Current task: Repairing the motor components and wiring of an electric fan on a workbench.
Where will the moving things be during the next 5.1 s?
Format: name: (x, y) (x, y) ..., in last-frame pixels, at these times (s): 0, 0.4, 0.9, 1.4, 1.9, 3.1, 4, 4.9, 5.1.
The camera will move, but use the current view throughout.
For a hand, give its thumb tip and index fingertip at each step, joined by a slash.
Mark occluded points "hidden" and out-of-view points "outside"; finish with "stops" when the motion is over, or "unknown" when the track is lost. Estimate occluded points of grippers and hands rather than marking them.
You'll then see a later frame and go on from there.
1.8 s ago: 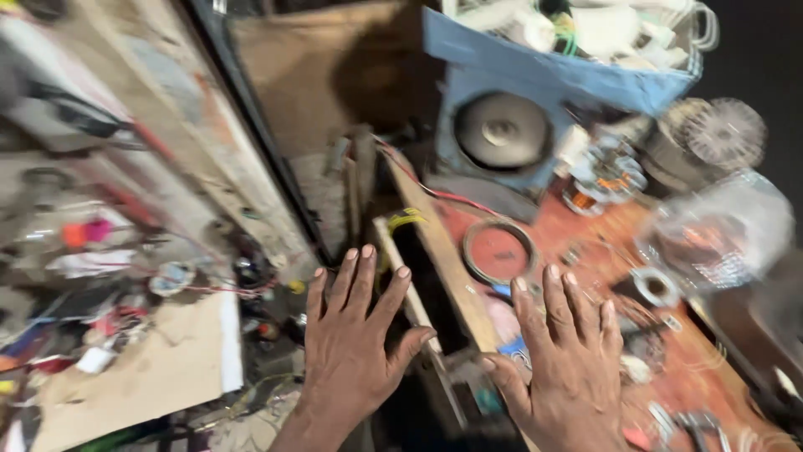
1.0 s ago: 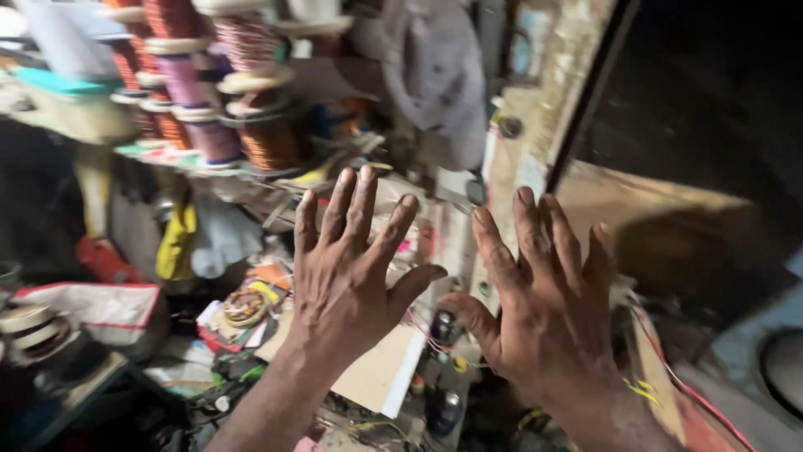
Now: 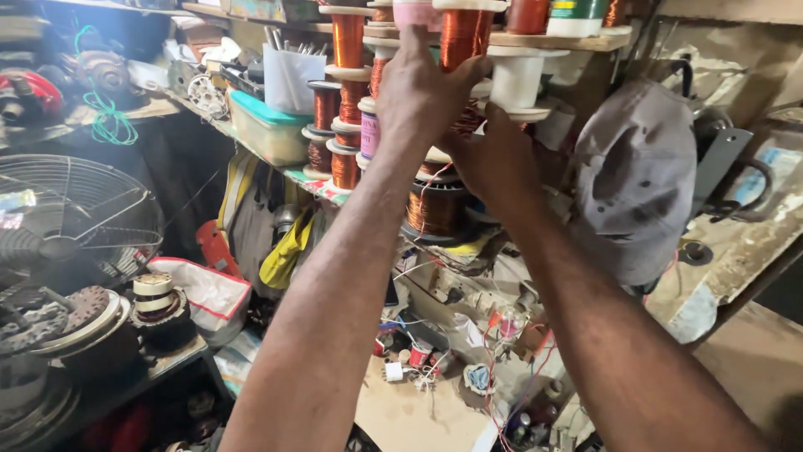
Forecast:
white spool of red-and-white wire: (469, 119) (451, 139) (529, 135) (630, 262) outside hidden hidden hidden hidden
spool of orange copper wire: (464, 35) (447, 60) (408, 50) (467, 134) (534, 170) hidden hidden hidden hidden
left hand: (485, 63)/(424, 35) (468, 86)/(420, 72) (431, 75)/(391, 74) (480, 151)/(435, 128) outside/(793, 413) unknown
right hand: (432, 131)/(470, 114) (428, 144)/(452, 135) (506, 144)/(530, 124) (623, 282)/(639, 247) outside unknown

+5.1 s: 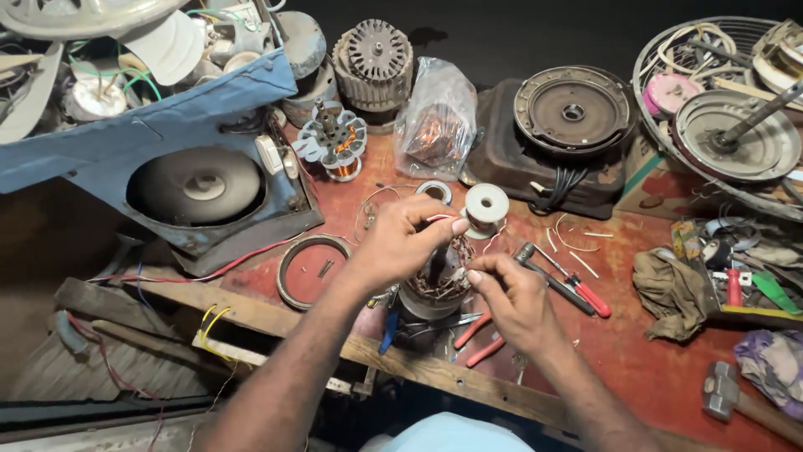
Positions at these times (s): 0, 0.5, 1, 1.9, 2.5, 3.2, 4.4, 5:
red-handled pliers: (481, 336) (481, 336) (481, 336) (481, 336) hidden hidden (537, 300) (554, 305)
length of red-and-white wire: (462, 241) (470, 242) (471, 250) (481, 273) (562, 297) (576, 335) (582, 310) (619, 317)
left hand: (461, 230)/(456, 230) (467, 221)/(460, 218) (467, 224)/(463, 222) (477, 231)/(474, 224) (538, 279)/(538, 291) (551, 276)/(555, 281) (521, 334)/(516, 314) (529, 345)/(518, 313)
right hand: (476, 275)/(472, 270) (486, 283)/(466, 257) (481, 284)/(477, 259) (495, 300)/(503, 297) (601, 313)/(601, 311) (601, 382)/(605, 375) (570, 262)/(571, 267) (588, 267)/(587, 274)

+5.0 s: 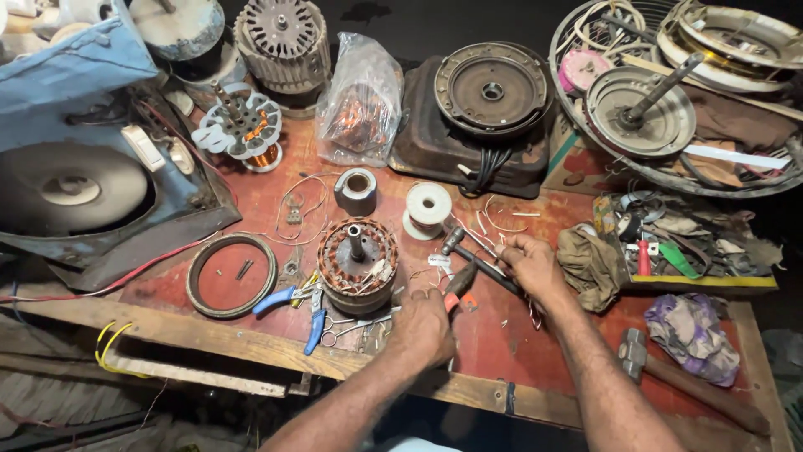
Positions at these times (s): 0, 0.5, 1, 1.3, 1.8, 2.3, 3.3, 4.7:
white spool of red-and-white wire: (427, 211) (427, 211) (427, 211) (427, 211) (439, 204) (480, 139) (493, 68) (493, 68)
red-handled pliers: (453, 294) (463, 292) (467, 282) (470, 275) (457, 292) stops
length of red-and-white wire: (527, 295) (505, 251) (498, 254) (497, 253) (524, 286) (533, 293) (544, 205) (507, 231)
left hand: (443, 332)/(432, 301) (469, 315)/(478, 297) (470, 309)/(472, 284) (464, 303)/(466, 265) (467, 244)/(462, 206) (494, 154)/(474, 94) (527, 165)/(517, 155) (451, 193)/(438, 189)
right hand: (498, 249)/(497, 256) (497, 250)/(496, 254) (495, 259)/(496, 260) (488, 260)/(493, 261) (505, 246)/(511, 248) (523, 256)/(525, 257) (540, 217)/(539, 193) (561, 245)/(578, 229)

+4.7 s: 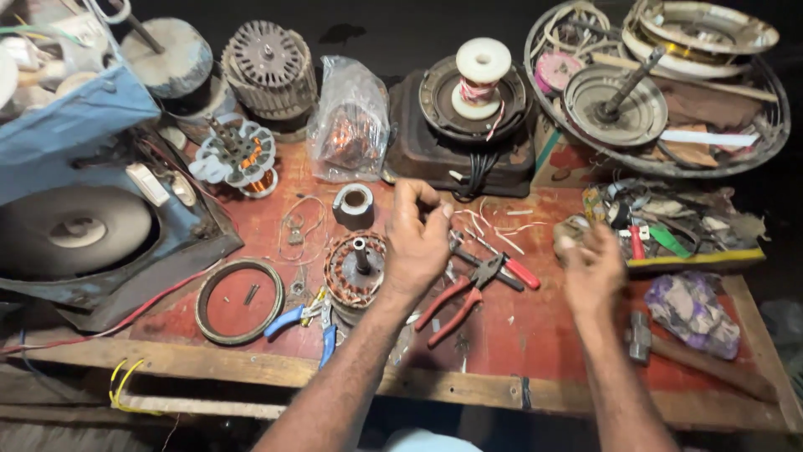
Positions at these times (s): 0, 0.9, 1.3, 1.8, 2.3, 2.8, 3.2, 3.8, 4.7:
blue-handled wire stripper: (310, 321) (310, 321) (310, 321) (310, 321) (310, 321) (310, 321) (310, 321) (323, 332) (418, 277)
length of red-and-white wire: (502, 235) (446, 196) (458, 230) (472, 220) (441, 206) (455, 203) (427, 240) (419, 266) (454, 235)
left hand: (445, 204)/(432, 201) (334, 107)/(322, 120) (447, 174)/(438, 157) (464, 213)/(454, 188) (357, 132)/(334, 130) (442, 193)/(431, 187) (399, 194)/(391, 174) (324, 348)/(305, 299) (410, 301)/(410, 258)
right hand: (555, 243)/(570, 227) (544, 274)/(545, 269) (524, 236)/(524, 228) (477, 230)/(475, 221) (523, 272)/(524, 266) (460, 223)/(462, 196) (445, 221)/(443, 218) (436, 245)/(433, 238) (467, 246)/(464, 240)

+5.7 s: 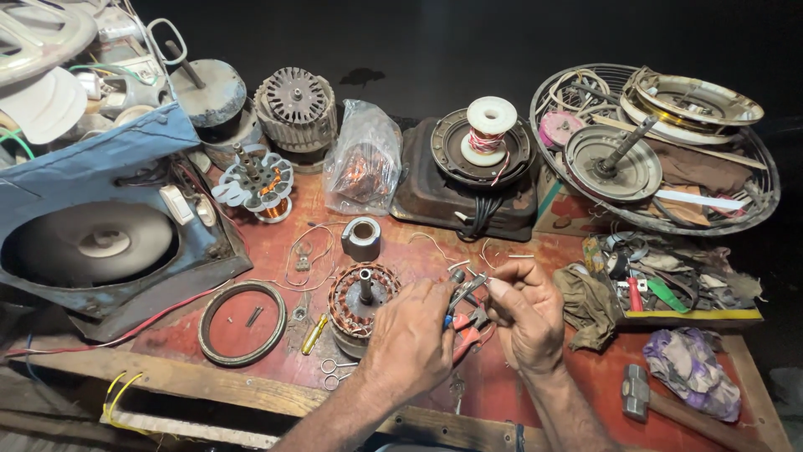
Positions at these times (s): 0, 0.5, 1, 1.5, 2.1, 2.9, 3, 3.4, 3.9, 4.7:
blue-handled wire stripper: (457, 303) (455, 297) (451, 290) (475, 263) (452, 267) (446, 284) (444, 285) (444, 286) (422, 246) (417, 251)
length of red-and-white wire: (489, 277) (482, 275) (475, 272) (479, 276) (484, 281) (485, 305) (483, 305) (473, 313) (474, 262) (458, 267)
left hand: (458, 327)/(453, 280) (466, 327)/(450, 288) (455, 314)/(449, 296) (470, 280)/(473, 264) (450, 288)/(453, 255) (443, 313)/(443, 273) (440, 313)/(441, 273) (443, 312)/(439, 293) (452, 266)/(446, 240) (451, 267)/(445, 247)
right hand: (501, 284)/(500, 277) (491, 283)/(489, 277) (475, 283)/(481, 279) (473, 281)/(474, 280) (488, 274)/(481, 269) (483, 277)/(476, 272) (481, 277)/(474, 273) (469, 285)/(472, 280) (489, 278)/(484, 259) (471, 283)/(469, 269)

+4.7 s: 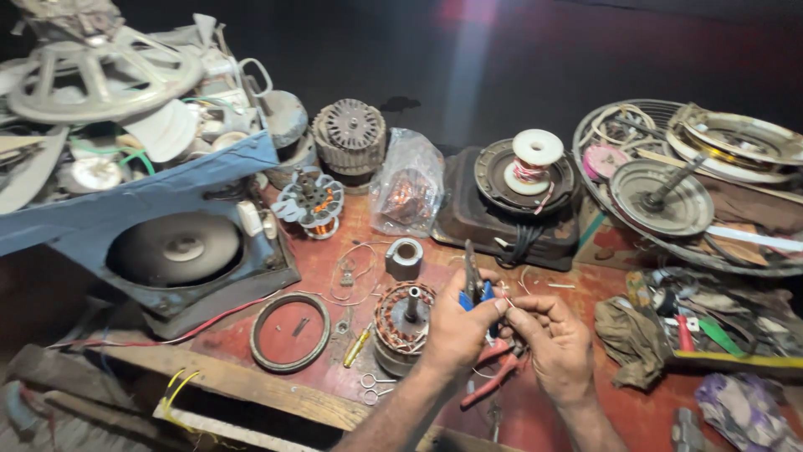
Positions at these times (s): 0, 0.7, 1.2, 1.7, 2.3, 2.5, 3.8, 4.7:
blue-handled wire stripper: (473, 282) (435, 267) (309, 211) (461, 255) (469, 303) (484, 291) (500, 316) (477, 293)
length of red-and-white wire: (507, 300) (479, 295) (457, 255) (494, 304) (574, 306) (569, 346) (535, 301) (506, 296)
left hand: (501, 300)/(495, 280) (459, 274)/(452, 261) (341, 203)/(327, 195) (486, 261)/(481, 250) (452, 323)/(453, 306) (483, 304)/(481, 278) (497, 335)/(495, 297) (497, 301)/(492, 292)
right hand: (519, 317)/(516, 303) (500, 309)/(496, 301) (597, 316)/(594, 318) (550, 297)/(527, 316) (681, 262)/(670, 258) (593, 276)/(580, 272) (532, 302)/(529, 296) (515, 311)/(524, 316)

